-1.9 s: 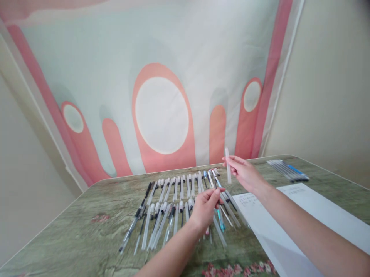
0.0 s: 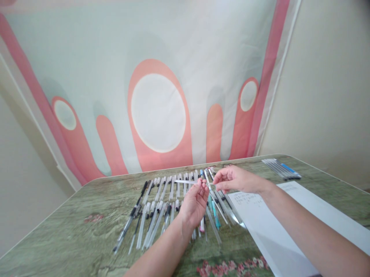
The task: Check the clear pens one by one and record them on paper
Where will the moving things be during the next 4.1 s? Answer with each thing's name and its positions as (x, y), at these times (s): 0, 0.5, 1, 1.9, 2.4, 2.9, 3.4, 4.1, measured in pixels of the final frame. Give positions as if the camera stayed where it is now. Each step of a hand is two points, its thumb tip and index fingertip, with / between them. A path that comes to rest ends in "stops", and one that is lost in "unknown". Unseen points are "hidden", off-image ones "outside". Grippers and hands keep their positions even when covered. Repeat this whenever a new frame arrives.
clear pen barrel: (188, 182) (194, 193) (194, 194) (194, 194) (195, 194) (194, 193) (195, 193) (200, 193)
small black pen end plug: hidden hidden hidden hidden (222, 180) hidden hidden (220, 191)
left hand: (200, 183)/(201, 180) (211, 191)/(210, 184) (212, 192)/(211, 186) (212, 192)/(212, 186) (213, 193)/(213, 187) (212, 192)/(212, 187) (209, 191)/(212, 186) (213, 194)/(212, 189)
right hand: (219, 189)/(215, 186) (220, 172)/(222, 171) (216, 170)/(214, 171) (220, 178)/(212, 171) (226, 182)/(219, 175) (225, 182)/(221, 184) (227, 179)/(225, 178) (223, 192)/(220, 190)

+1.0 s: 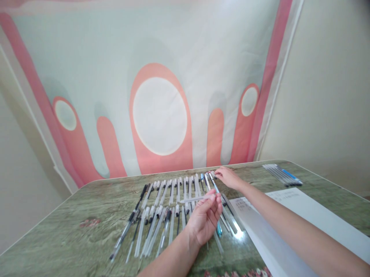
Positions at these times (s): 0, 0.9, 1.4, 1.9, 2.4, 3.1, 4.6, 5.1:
clear pen barrel: (195, 199) (195, 199) (197, 199) (196, 198) (197, 198) (202, 199) (203, 199) (205, 198)
small black pen end plug: hidden hidden (223, 185) hidden hidden (222, 197) (224, 200) (224, 200)
left hand: (214, 198)/(213, 191) (214, 198)/(214, 191) (215, 199)/(215, 192) (214, 198)/(214, 192) (212, 196)/(214, 192) (216, 199)/(215, 194) (222, 203)/(222, 201) (224, 205)/(227, 202)
right hand: (217, 175)/(215, 175) (221, 182)/(213, 176) (227, 187)/(220, 180) (227, 187)/(222, 188) (229, 184)/(226, 183) (226, 198)/(222, 196) (227, 205)/(224, 203) (227, 204)/(228, 213)

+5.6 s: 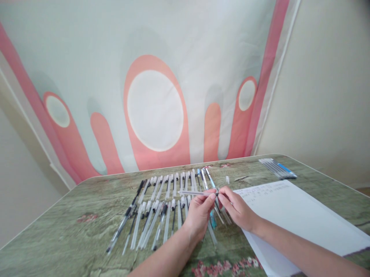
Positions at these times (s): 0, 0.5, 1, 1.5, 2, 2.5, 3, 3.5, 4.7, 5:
clear pen barrel: (197, 193) (198, 193) (198, 194) (199, 192) (200, 194) (199, 194) (201, 193) (202, 195) (207, 189) (229, 207)
small black pen end plug: (217, 194) (218, 195) (217, 194) (218, 193) (219, 195) (218, 194) hidden hidden (224, 199) (242, 221)
left hand: (215, 196)/(216, 192) (217, 198)/(219, 194) (216, 196)/(217, 192) (216, 196)/(217, 192) (218, 197)/(220, 193) (217, 198)/(218, 193) (219, 198)/(220, 192) (219, 198)/(221, 192) (220, 196)/(225, 198) (240, 214)/(249, 226)
right hand: (220, 197)/(221, 202) (221, 197)/(222, 206) (221, 194)/(221, 200) (222, 191)/(221, 200) (222, 191)/(223, 203) (220, 195)/(222, 203) (221, 195)/(222, 205) (221, 193)/(223, 206) (224, 188)/(218, 187) (222, 201)/(212, 195)

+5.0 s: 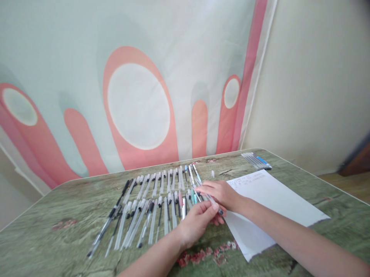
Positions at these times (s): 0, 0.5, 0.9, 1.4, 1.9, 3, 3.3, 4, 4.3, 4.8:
clear pen barrel: (210, 200) (240, 169) (246, 180) (246, 180) (246, 181) (245, 182) (246, 181) (247, 178) (247, 179) (243, 189)
small black pen end plug: (221, 212) (250, 163) (257, 176) (256, 176) (255, 176) (255, 176) (255, 176) (256, 174) (257, 176) (252, 198)
left hand: (219, 205)/(227, 215) (238, 242)/(232, 226) (238, 242)/(232, 226) (238, 243)/(232, 225) (238, 243)/(232, 225) (238, 243)/(232, 226) (238, 243)/(232, 226) (236, 243)/(231, 224) (236, 245)/(229, 228) (234, 239)/(228, 230)
right hand: (205, 195)/(196, 191) (227, 175)/(227, 178) (234, 184)/(237, 188) (233, 184)/(236, 188) (234, 185)/(236, 189) (234, 185)/(236, 188) (234, 184)/(237, 188) (233, 179)/(234, 185) (234, 179)/(233, 184) (233, 183)/(231, 181)

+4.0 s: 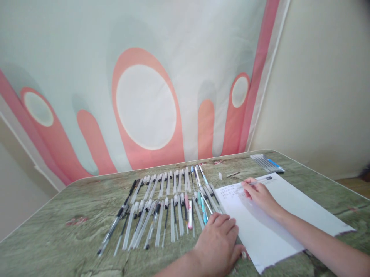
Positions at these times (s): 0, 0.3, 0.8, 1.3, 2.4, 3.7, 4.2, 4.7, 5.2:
clear pen barrel: (258, 182) (258, 182) (254, 193) (211, 163) (217, 168) (233, 196) (230, 204) (229, 205) (228, 206)
small black pen end plug: (269, 178) (270, 180) (264, 204) (215, 166) (227, 172) (250, 205) (241, 231) (239, 235) (238, 236)
left hand: (248, 252)/(242, 231) (247, 254)/(239, 234) (245, 247)/(239, 236) (243, 247)/(235, 233) (224, 217)/(228, 207) (215, 201)/(219, 199) (208, 191)/(210, 196) (212, 193)/(216, 199) (212, 193)/(216, 200)
right hand: (243, 183)/(244, 188) (244, 182)/(242, 188) (243, 187)/(240, 184) (207, 167)/(206, 162) (210, 170)/(208, 165) (219, 194)/(218, 190) (221, 202)/(217, 193) (221, 205)/(216, 196) (220, 207)/(214, 196)

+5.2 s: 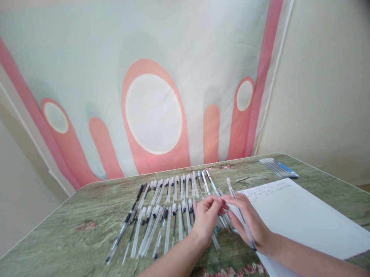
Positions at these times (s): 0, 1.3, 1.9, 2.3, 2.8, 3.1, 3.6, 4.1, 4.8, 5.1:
clear pen barrel: (240, 213) (251, 228) (250, 227) (250, 227) (251, 229) (250, 224) (250, 226) (249, 225) (242, 177) (232, 173)
small black pen end plug: (254, 246) (280, 255) (278, 253) (279, 255) (279, 258) (277, 250) (276, 254) (276, 253) (248, 187) (247, 199)
left hand: (222, 198)/(227, 206) (219, 198)/(224, 198) (219, 198)/(224, 198) (220, 198)/(225, 199) (221, 199)/(228, 200) (218, 198)/(224, 194) (221, 204)/(222, 194) (220, 204)/(222, 195) (211, 192)/(212, 190) (211, 192)/(210, 190)
right hand: (232, 213)/(225, 201) (237, 217)/(226, 213) (237, 218)/(225, 212) (237, 218)/(225, 212) (237, 219)/(225, 211) (236, 216)/(226, 208) (237, 217)/(226, 208) (236, 215)/(225, 207) (233, 178)/(230, 174) (227, 182)/(224, 175)

